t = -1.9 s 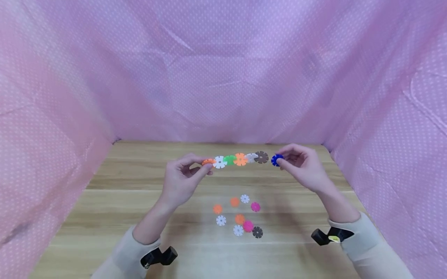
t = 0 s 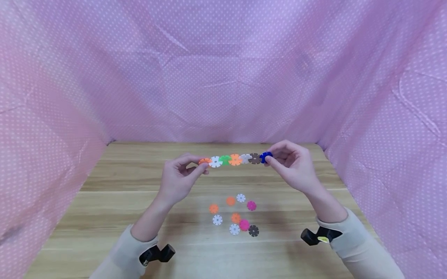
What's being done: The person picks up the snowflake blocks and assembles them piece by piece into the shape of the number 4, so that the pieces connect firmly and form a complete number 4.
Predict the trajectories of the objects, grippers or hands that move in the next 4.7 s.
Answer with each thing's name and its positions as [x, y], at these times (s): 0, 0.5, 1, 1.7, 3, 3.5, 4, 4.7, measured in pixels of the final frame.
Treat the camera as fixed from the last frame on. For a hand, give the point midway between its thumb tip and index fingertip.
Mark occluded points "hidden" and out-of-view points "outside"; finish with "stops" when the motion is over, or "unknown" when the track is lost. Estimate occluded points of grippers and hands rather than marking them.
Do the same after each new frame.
multicolored snowflake block assembly: [231, 160] [231, 160] [233, 160] [239, 156] [225, 141] [218, 135] stops
blue snowflake block: [266, 157] [266, 157] [266, 156] [273, 144] [254, 117] [243, 107] [244, 107] [247, 107]
left hand: [205, 166] [205, 165] [206, 167] [216, 168] [207, 160] [201, 157] stops
right hand: [268, 158] [268, 158] [266, 157] [272, 146] [268, 153] [260, 180] [255, 196] [248, 210]

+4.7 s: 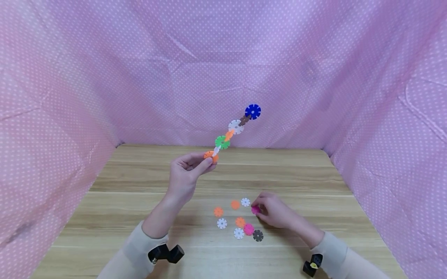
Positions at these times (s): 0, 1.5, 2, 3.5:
multicolored snowflake block assembly: [226, 139] [238, 146] [244, 151] [249, 154]
blue snowflake block: [253, 112] [270, 124] [278, 130] [288, 138]
pink snowflake block: [256, 210] [245, 164] [239, 167] [239, 167]
left hand: [208, 160] [219, 165] [225, 168] [226, 168]
right hand: [253, 213] [247, 168] [240, 170] [241, 172]

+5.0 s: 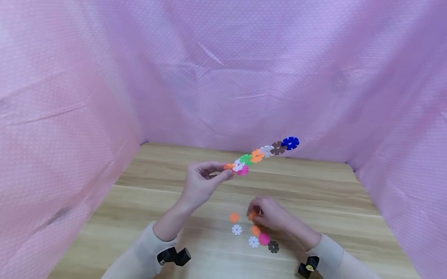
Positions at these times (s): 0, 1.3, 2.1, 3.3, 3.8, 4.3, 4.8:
multicolored snowflake block assembly: [252, 157] [253, 157] [254, 156] [258, 158] [258, 159] [254, 158] [246, 147]
blue snowflake block: [290, 143] [291, 143] [293, 141] [296, 142] [296, 141] [289, 138] [278, 124]
orange snowflake block: [252, 215] [266, 177] [268, 166] [257, 170] [257, 170] [253, 168] [249, 160]
right hand: [251, 216] [267, 179] [271, 167] [260, 173] [261, 174] [257, 172] [262, 179]

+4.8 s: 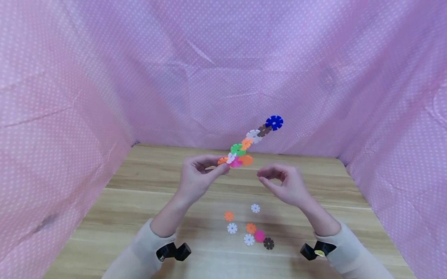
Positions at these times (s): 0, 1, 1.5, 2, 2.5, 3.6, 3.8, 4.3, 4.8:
blue snowflake block: [274, 122] [276, 125] [278, 125] [276, 124] [273, 123] [280, 123] [280, 123] [282, 125] [285, 128]
white snowflake block: [256, 208] [256, 208] [259, 214] [262, 204] [269, 181] [279, 165] [276, 165] [273, 164] [271, 166]
right hand: [258, 179] [250, 214] [253, 215] [258, 205] [263, 181] [275, 165] [272, 166] [269, 166] [267, 168]

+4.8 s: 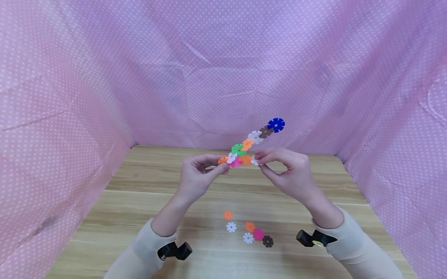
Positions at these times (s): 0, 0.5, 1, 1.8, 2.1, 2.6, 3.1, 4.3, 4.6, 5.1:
pink snowflake block: [258, 234] [258, 234] [258, 234] [258, 234] [258, 234] [258, 234] [258, 234] [259, 234] [261, 230] [269, 196]
right hand: [259, 164] [258, 166] [257, 168] [267, 167] [268, 188] [263, 217] [256, 226] [256, 240] [258, 234] [267, 199]

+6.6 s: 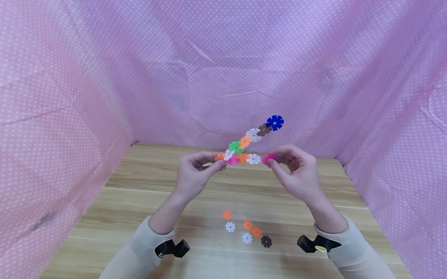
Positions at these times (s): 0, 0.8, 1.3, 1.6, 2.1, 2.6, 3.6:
blue snowflake block: [275, 122] [278, 125] [275, 123] [276, 124] [270, 120] [268, 118] [266, 117]
pink snowflake block: [268, 159] [269, 160] [265, 158] [262, 156] stops
right hand: [269, 159] [267, 161] [264, 160] [260, 159] [258, 154] [265, 157] [276, 186]

